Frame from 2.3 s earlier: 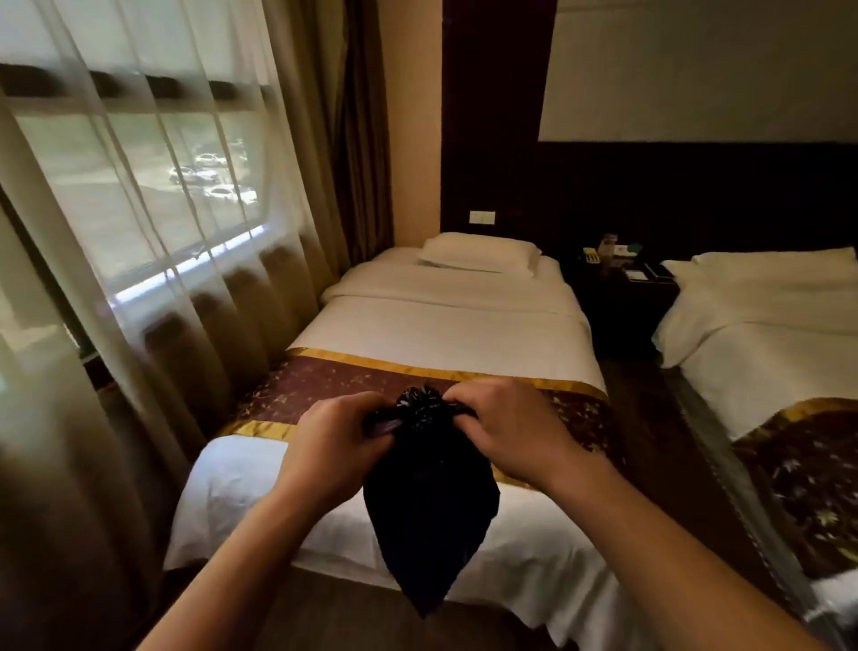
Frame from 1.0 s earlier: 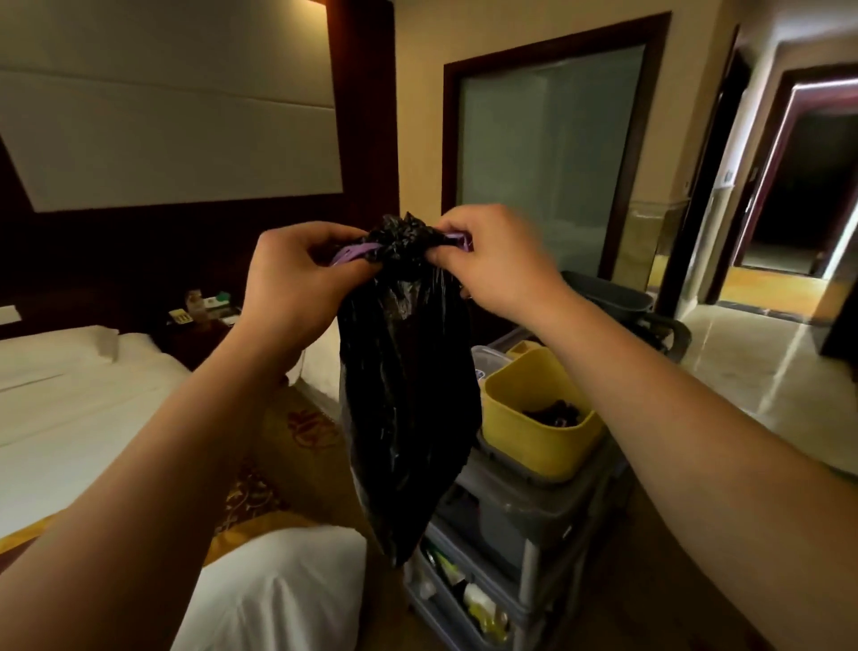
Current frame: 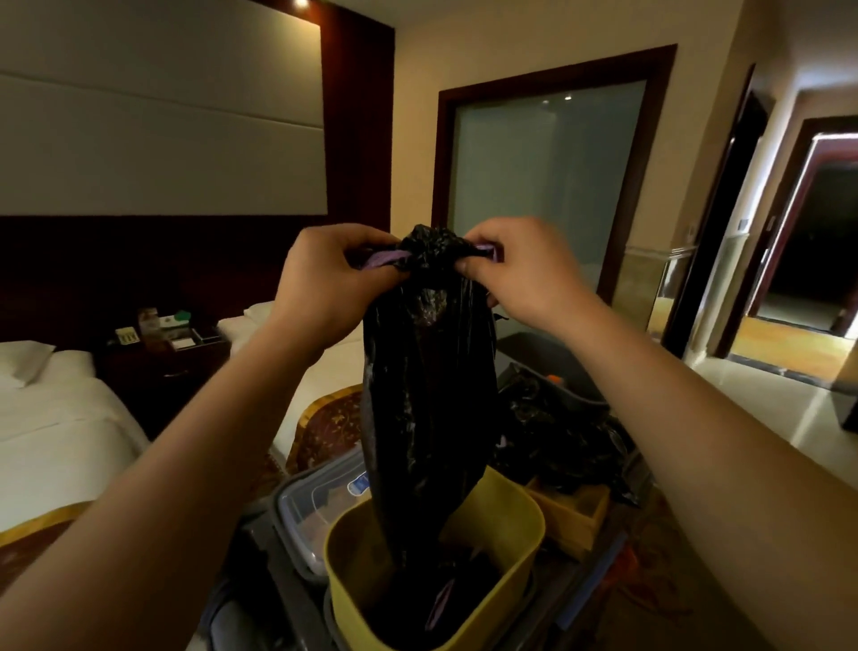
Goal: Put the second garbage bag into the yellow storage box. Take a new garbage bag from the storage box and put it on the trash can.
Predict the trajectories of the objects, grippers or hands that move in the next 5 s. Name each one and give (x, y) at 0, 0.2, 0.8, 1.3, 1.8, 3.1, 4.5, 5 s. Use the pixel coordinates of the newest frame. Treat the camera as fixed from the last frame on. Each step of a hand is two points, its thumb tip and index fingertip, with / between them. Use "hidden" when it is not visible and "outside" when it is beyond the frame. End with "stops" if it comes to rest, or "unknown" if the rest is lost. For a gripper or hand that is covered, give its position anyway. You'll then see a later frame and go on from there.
black garbage bag with purple drawstring: (426, 396) (434, 439) (432, 549) (413, 566) (419, 563) (411, 535) stops
empty black garbage bag: (550, 430) (550, 430) (550, 430) (550, 430) (550, 430) (552, 427) outside outside
left hand: (407, 265)/(403, 244) (414, 337)/(419, 315) (426, 480)/(429, 459) (436, 548)/(417, 518) (440, 563)/(412, 532) (458, 525)/(399, 495) outside unknown
right hand: (456, 259)/(455, 259) (456, 328)/(448, 324) (445, 462)/(430, 460) (458, 540)/(440, 546) (481, 545)/(471, 534) (544, 377)/(541, 377) (378, 570)/(375, 573) outside

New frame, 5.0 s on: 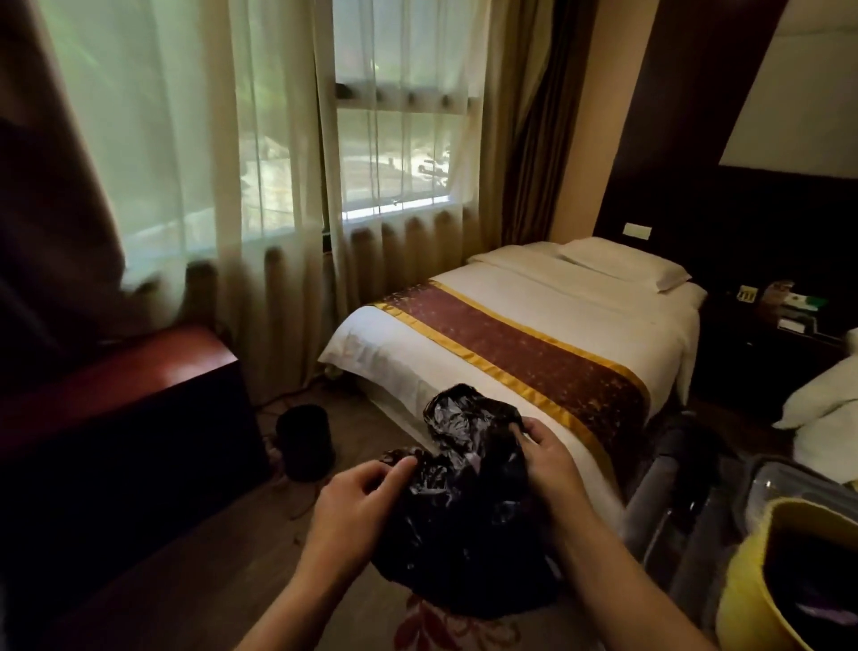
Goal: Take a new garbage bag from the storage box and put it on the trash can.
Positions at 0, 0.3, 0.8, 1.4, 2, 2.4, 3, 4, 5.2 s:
empty black garbage bag: (466, 507) (378, 452) (320, 408) (290, 366) (296, 329) (303, 323) (301, 349) (303, 416) (306, 421)
left hand: (423, 460)/(417, 489) (313, 459)/(303, 442) (317, 379)/(314, 352) (228, 365)/(224, 348) (245, 346)/(244, 321) (265, 344)/(255, 324) (279, 368)/(266, 353) (286, 435)/(268, 422) (300, 432)/(279, 413)
right hand: (499, 429)/(492, 426) (450, 410)/(436, 403) (355, 347)/(365, 362) (354, 354)/(349, 339) (330, 315)/(336, 319) (335, 305)/(339, 304) (322, 334)/(324, 332) (317, 399)/(317, 396) (305, 416)/(300, 417)

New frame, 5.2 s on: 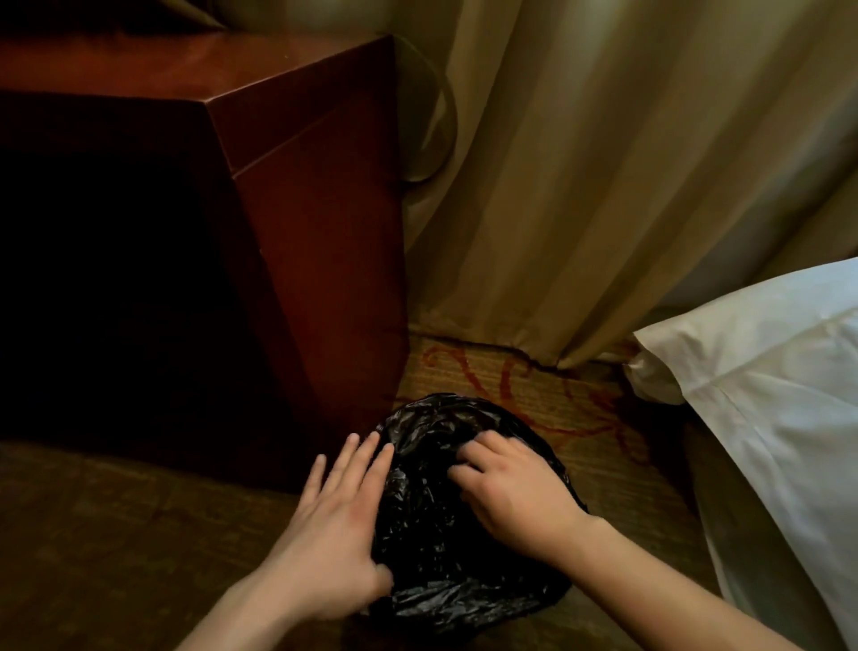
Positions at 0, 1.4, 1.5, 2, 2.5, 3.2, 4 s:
empty black garbage bag: (453, 513) (459, 532) (456, 533) (458, 531) (447, 525) (456, 528) (462, 523)
left hand: (390, 556)/(386, 432) (430, 617)/(354, 468) (436, 557)/(344, 451) (439, 633)/(343, 482) (432, 631)/(356, 497) (438, 541)/(399, 543) (439, 564)/(416, 474)
right hand: (461, 495)/(451, 478) (553, 562)/(541, 538) (553, 562)/(537, 544) (544, 517)/(530, 463) (468, 428)/(461, 423) (533, 578)/(525, 483) (565, 563)/(554, 556)

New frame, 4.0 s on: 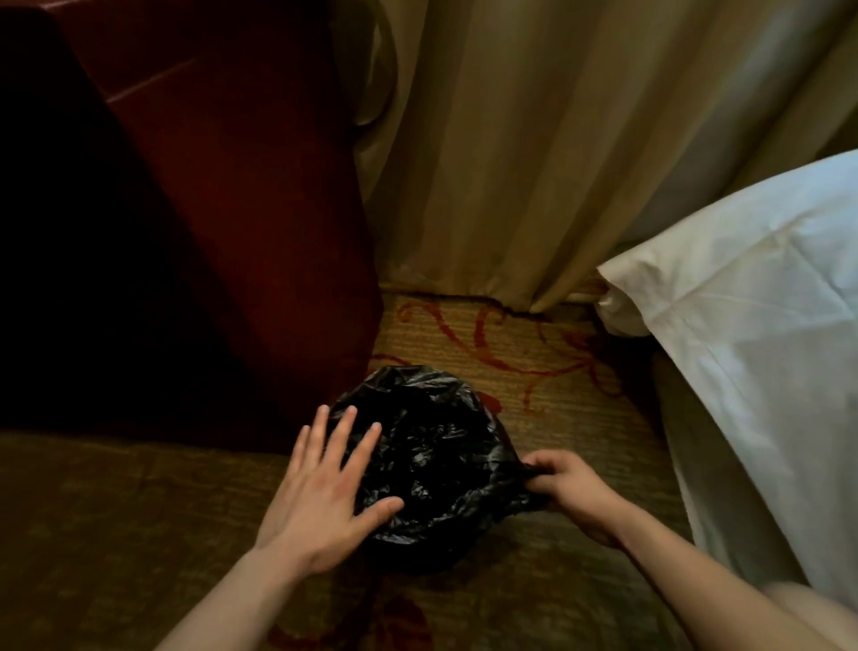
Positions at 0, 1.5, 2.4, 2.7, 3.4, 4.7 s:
left hand: (400, 496)/(376, 417) (404, 472)/(381, 404) (392, 463)/(343, 401) (394, 464)/(347, 401) (395, 462)/(350, 400) (401, 461)/(358, 401)
right hand: (530, 488)/(518, 482) (505, 461)/(499, 463) (497, 480)/(498, 470) (496, 471)/(501, 470) (497, 480)/(494, 486) (501, 487)/(490, 479)

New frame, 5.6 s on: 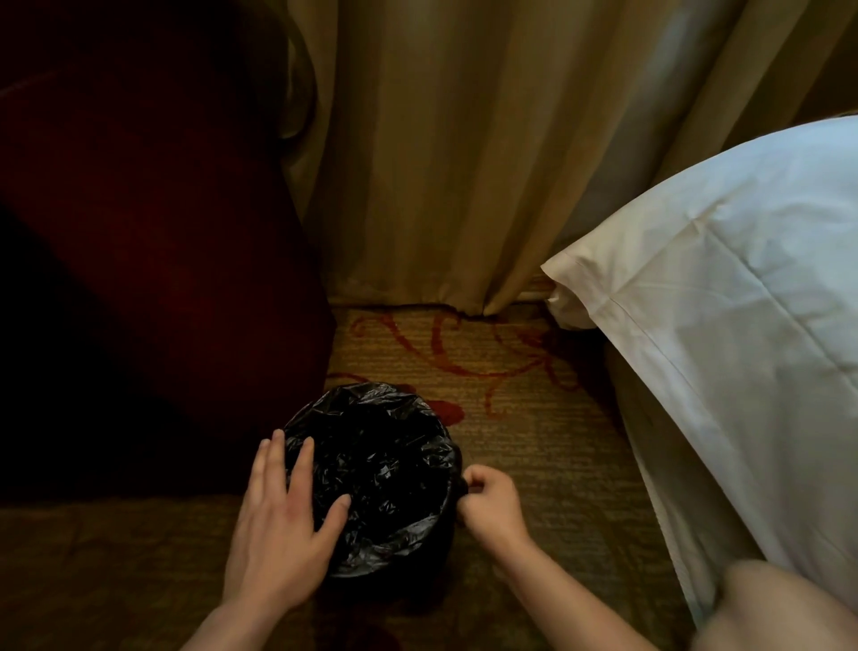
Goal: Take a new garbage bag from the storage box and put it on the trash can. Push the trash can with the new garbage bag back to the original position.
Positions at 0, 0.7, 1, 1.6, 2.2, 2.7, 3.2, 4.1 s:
left hand: (344, 492)/(306, 434) (344, 477)/(303, 413) (354, 479)/(318, 414) (354, 476)/(327, 411) unknown
right hand: (465, 519)/(462, 505) (439, 430)/(439, 412) (420, 439)/(437, 390) (401, 433)/(420, 377) unknown

